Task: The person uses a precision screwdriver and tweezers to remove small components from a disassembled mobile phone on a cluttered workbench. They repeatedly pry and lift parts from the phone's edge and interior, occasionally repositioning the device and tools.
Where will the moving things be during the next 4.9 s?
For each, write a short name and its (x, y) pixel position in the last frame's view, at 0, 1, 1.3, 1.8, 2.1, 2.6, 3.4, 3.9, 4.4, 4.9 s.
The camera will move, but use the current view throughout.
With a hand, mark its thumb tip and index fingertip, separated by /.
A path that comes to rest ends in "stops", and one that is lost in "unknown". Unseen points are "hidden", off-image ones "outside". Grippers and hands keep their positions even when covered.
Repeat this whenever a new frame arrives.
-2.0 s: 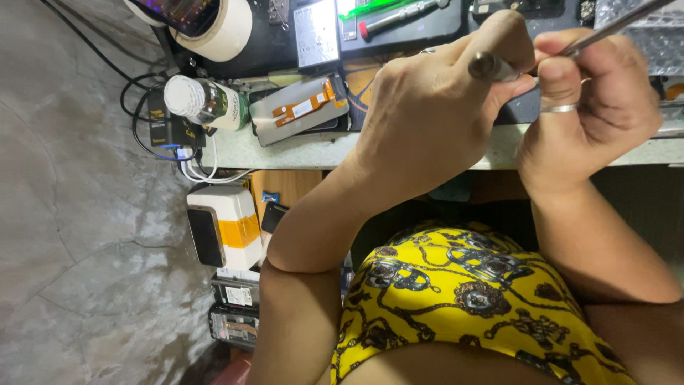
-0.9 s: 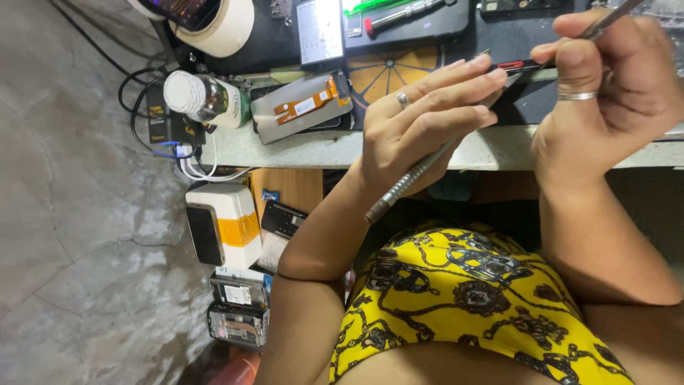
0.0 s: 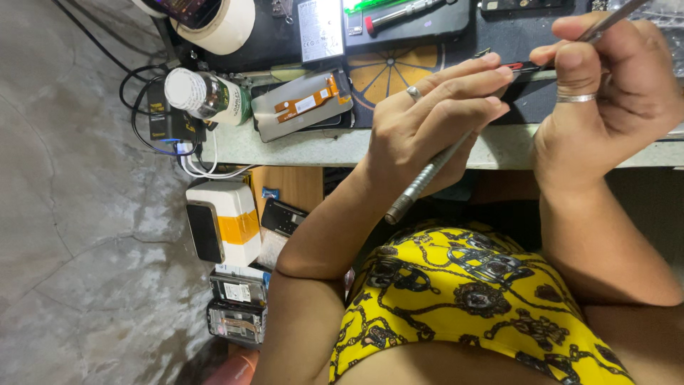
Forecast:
thick ribbed metal precision knife: (440, 160) (443, 140) (440, 144) (428, 143) (424, 144) (418, 136) (422, 125) (447, 103) (443, 84) (489, 127)
black phone frame with red part: (524, 68) (524, 80) (521, 81) (519, 79) (518, 79) (520, 77) (533, 68) (532, 79) (530, 76) (545, 75)
left hand: (491, 105)/(491, 102) (501, 106)/(493, 101) (497, 104)/(485, 101) (490, 105)/(477, 102) (486, 105)/(474, 102) (484, 99)/(470, 97) (493, 106)/(485, 89) (512, 100)/(496, 82) (518, 91)/(494, 77) (511, 102)/(518, 81)
right hand: (569, 41)/(565, 40) (560, 70)/(555, 52) (558, 71)/(553, 54) (561, 61)/(557, 49) (560, 57)/(558, 48) (569, 55)/(566, 46) (578, 37)/(575, 33) (566, 56)/(562, 45) (565, 64)/(559, 50) (565, 56)/(563, 48)

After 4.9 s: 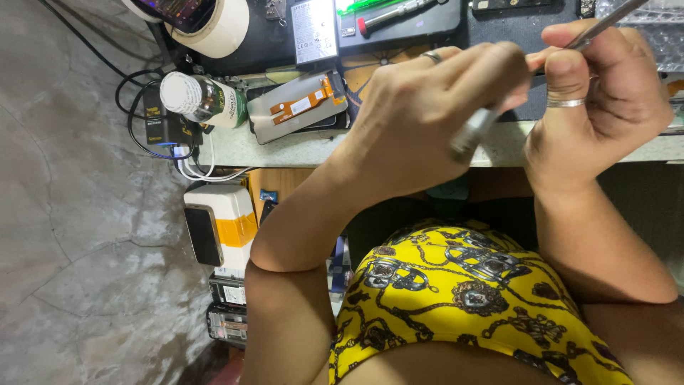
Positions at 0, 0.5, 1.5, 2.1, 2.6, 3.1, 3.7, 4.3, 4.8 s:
thick ribbed metal precision knife: (480, 124) (494, 38) (473, 71) (467, 106) (412, 121) (454, 174) (457, 182) (440, 137) (448, 145)
slim metal pry tool: (606, 22) (620, 24) (648, 96) (655, 99) (645, 100) (641, 95) (633, 96) (638, 93) (647, 89)
black phone frame with red part: (535, 73) (539, 72) (538, 78) (537, 85) (530, 89) (531, 87) (520, 90) (528, 84) (536, 79)
left hand: (501, 99)/(507, 79) (524, 80)/(512, 51) (517, 86)/(496, 66) (515, 102)/(490, 90) (509, 107)/(492, 98) (512, 123)/(515, 111) (491, 128)/(500, 114) (514, 106)/(494, 71) (513, 108)/(506, 101)
right hand: (555, 54)/(554, 46) (568, 54)/(564, 53) (597, 94)/(623, 86) (595, 91)/(606, 92) (579, 96)/(591, 100) (572, 95)/(580, 95) (553, 91)/(565, 92) (568, 87)/(582, 87) (577, 84)/(590, 81)

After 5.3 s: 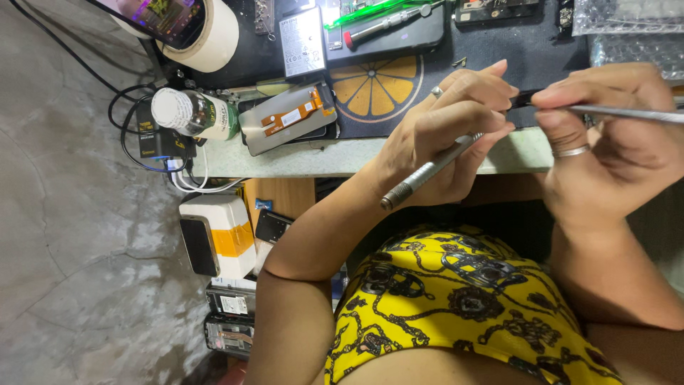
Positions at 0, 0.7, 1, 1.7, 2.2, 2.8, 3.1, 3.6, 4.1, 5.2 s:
thick ribbed metal precision knife: (438, 165) (498, 196) (494, 197) (454, 168) (420, 146) (432, 173) (439, 177) (453, 176) (440, 146) (433, 181)
slim metal pry tool: (626, 112) (623, 86) (623, 85) (615, 93) (618, 74) (619, 89) (619, 88) (617, 91) (607, 108) (609, 88)
black phone frame with red part: (522, 99) (519, 94) (520, 95) (512, 96) (512, 88) (516, 100) (516, 101) (513, 104) (499, 106) (508, 103)
left hand: (500, 132)/(487, 120) (507, 135)/(509, 117) (512, 136)/(506, 122) (490, 125)/(483, 116) (482, 120)/(452, 109) (490, 134)/(459, 133) (490, 137)/(465, 138) (500, 125)/(487, 122) (487, 120)/(465, 109) (486, 139)/(455, 140)
right hand: (538, 110)/(544, 105) (542, 114)/(542, 91) (546, 112)/(546, 93) (531, 112)/(536, 90) (539, 105)/(546, 88) (540, 112)/(547, 98) (538, 112)/(545, 95) (535, 119)/(541, 98) (511, 113)/(520, 99) (529, 112)/(536, 94)

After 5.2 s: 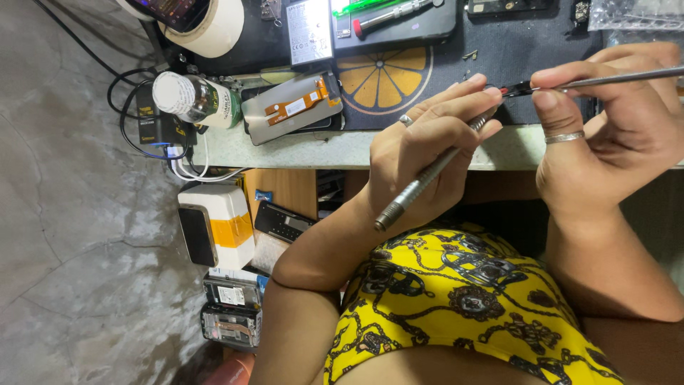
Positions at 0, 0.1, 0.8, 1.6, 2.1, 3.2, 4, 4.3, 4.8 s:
thick ribbed metal precision knife: (438, 166) (440, 174) (434, 131) (411, 155) (406, 127) (402, 113) (394, 102) (386, 108) (418, 133)
slim metal pry tool: (620, 76) (620, 76) (618, 77) (622, 74) (647, 60) (653, 28) (651, 31) (646, 45) (635, 57)
black phone frame with red part: (517, 89) (518, 90) (513, 95) (517, 85) (529, 65) (534, 53) (532, 60) (532, 66) (535, 70)
left hand: (494, 125)/(463, 123) (494, 129)/(465, 128) (492, 116)/(468, 103) (473, 119)/(437, 111) (469, 105)/(428, 100) (476, 93)/(433, 84) (466, 93)/(428, 63) (458, 95)/(414, 66) (481, 111)/(444, 104)
right hand: (537, 101)/(545, 81) (537, 104)/(543, 82) (530, 100)/(540, 88) (535, 89)/(542, 81) (553, 68)/(569, 61) (566, 69)/(566, 48) (561, 58)/(565, 52) (561, 72)/(583, 57) (568, 77)/(582, 68)

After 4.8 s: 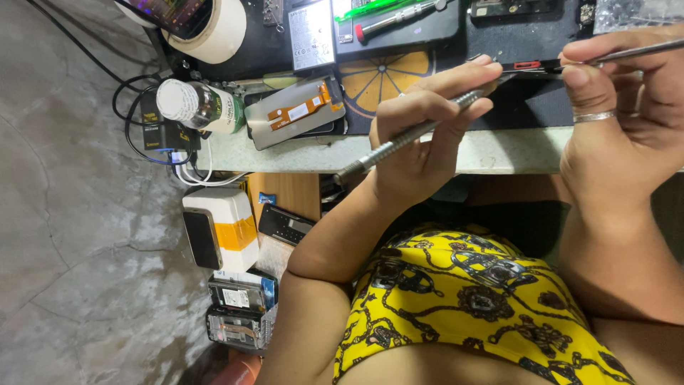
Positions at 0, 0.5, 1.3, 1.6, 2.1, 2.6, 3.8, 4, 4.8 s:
thick ribbed metal precision knife: (419, 132) (435, 150) (425, 138) (422, 136) (421, 138) (414, 141) (389, 124) (388, 123) (433, 150)
left hand: (481, 109)/(444, 102) (500, 111)/(463, 119) (492, 105)/(452, 108) (489, 107)/(448, 106) (486, 107)/(445, 107) (481, 108)/(437, 107) (453, 110)/(414, 103) (453, 110)/(414, 103) (498, 116)/(463, 110)
right hand: (569, 73)/(583, 63) (568, 76)/(579, 67) (561, 75)/(572, 73) (563, 79)/(572, 72) (560, 77)/(570, 73) (563, 76)/(572, 72) (568, 78)/(582, 71) (565, 79)/(579, 72) (560, 79)/(573, 76)

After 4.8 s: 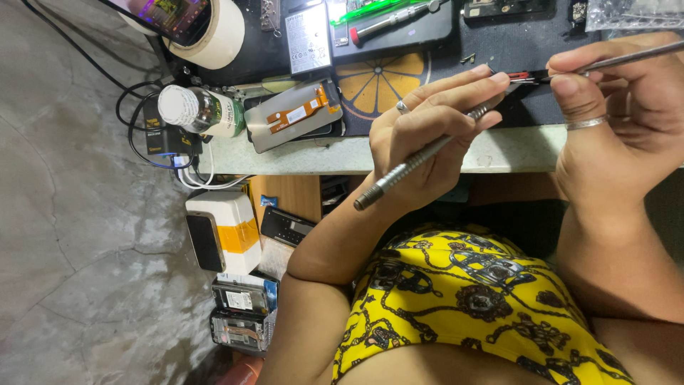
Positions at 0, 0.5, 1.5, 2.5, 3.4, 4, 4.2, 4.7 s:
thick ribbed metal precision knife: (431, 151) (444, 147) (429, 109) (451, 114) (428, 131) (424, 147) (432, 150) (439, 160)
slim metal pry tool: (631, 57) (629, 74) (633, 77) (625, 79) (633, 61) stops
left hand: (495, 116)/(460, 112) (507, 117)/(484, 103) (498, 105)/(467, 93) (509, 99)/(479, 92) (492, 111)/(455, 98) (488, 117)/(450, 118) (491, 118)/(454, 120) (487, 116)/(457, 139)
right hand: (557, 79)/(570, 76) (559, 93)/(567, 86) (553, 88)/(564, 86) (542, 87)/(555, 83) (553, 75)/(563, 77) (560, 76)/(573, 74) stops

